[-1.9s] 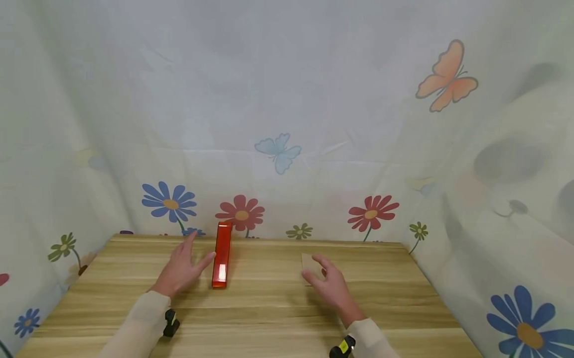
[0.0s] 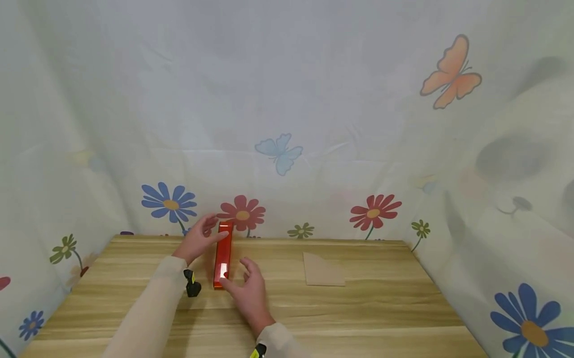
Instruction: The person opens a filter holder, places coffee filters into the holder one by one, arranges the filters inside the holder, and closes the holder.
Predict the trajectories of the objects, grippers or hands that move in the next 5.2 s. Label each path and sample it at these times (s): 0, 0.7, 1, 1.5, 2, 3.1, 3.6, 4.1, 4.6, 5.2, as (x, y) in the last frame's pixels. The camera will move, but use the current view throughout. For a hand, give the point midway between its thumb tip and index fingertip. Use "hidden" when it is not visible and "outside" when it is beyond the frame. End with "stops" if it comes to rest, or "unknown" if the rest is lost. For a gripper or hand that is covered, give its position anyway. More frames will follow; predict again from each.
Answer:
orange filter holder with translucent lid: (223, 256) (224, 253) (223, 252) (224, 251) (226, 251) (240, 260) (242, 266) (245, 275) (249, 281) (254, 291)
left hand: (229, 222) (236, 226) (240, 229) (241, 230) (242, 230) (250, 237) (249, 242) (251, 254) (254, 263) (253, 278)
right hand: (237, 264) (230, 260) (227, 260) (226, 260) (226, 263) (244, 270) (247, 274) (250, 280) (255, 286) (262, 293)

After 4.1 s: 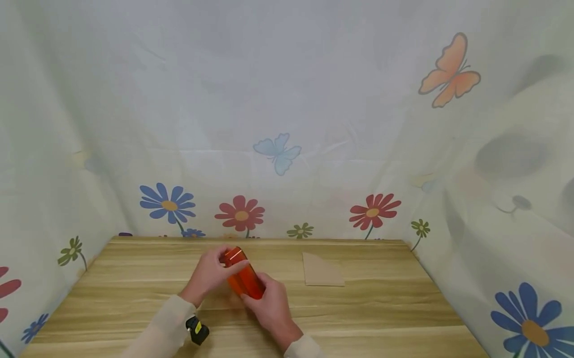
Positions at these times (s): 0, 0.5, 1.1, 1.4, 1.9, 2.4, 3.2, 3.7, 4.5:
orange filter holder with translucent lid: (244, 275) (248, 281) (254, 292) (255, 294) (253, 301) (253, 302) stops
left hand: (250, 254) (254, 264) (252, 278) (253, 285) (253, 293) (252, 296) stops
right hand: (249, 280) (254, 286) (262, 293) (263, 296) (261, 301) (259, 304) (252, 304) (241, 285) (246, 279)

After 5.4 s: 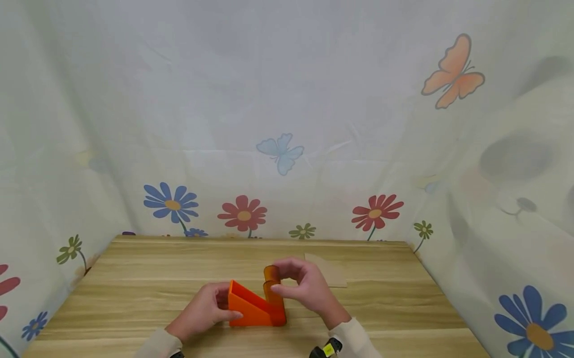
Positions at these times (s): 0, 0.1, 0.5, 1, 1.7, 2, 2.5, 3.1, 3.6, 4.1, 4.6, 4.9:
right hand: (276, 273) (279, 273) (291, 273) (300, 275) (309, 280) (314, 282) (317, 285) (318, 287) (324, 269) (328, 252) (328, 256) (328, 259)

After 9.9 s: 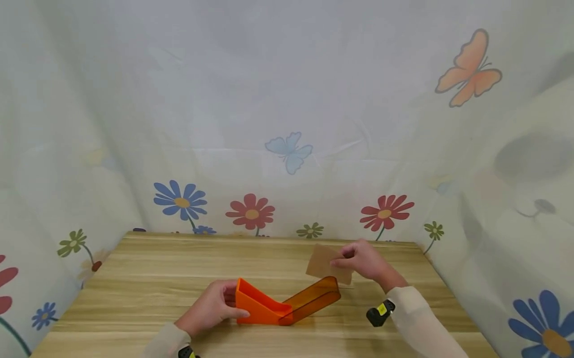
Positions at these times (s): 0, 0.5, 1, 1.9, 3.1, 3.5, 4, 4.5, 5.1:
orange filter holder with translucent lid: (274, 308) (274, 309) (275, 309) (274, 310) (270, 313) (270, 313) (269, 314) (265, 313) (263, 312)
brown paper coffee filter: (326, 264) (315, 259) (296, 264) (272, 281) (260, 294) (259, 295) (258, 296) stops
right hand: (337, 263) (328, 259) (310, 264) (284, 277) (270, 293) (270, 295) (270, 300) (275, 305) (271, 308)

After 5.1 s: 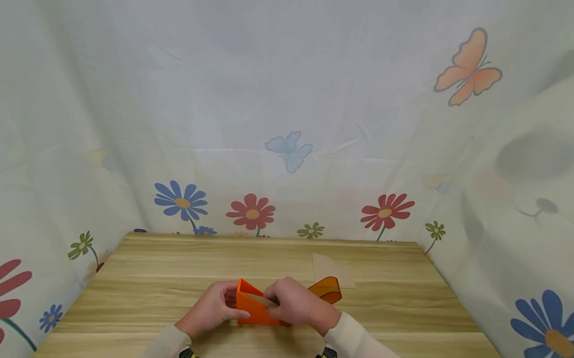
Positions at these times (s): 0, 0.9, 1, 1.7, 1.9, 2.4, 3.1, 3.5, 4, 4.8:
orange filter holder with translucent lid: (264, 312) (272, 311) stops
right hand: (271, 308) (279, 289) (282, 284) (320, 248) (325, 247) (331, 253) (335, 264) stops

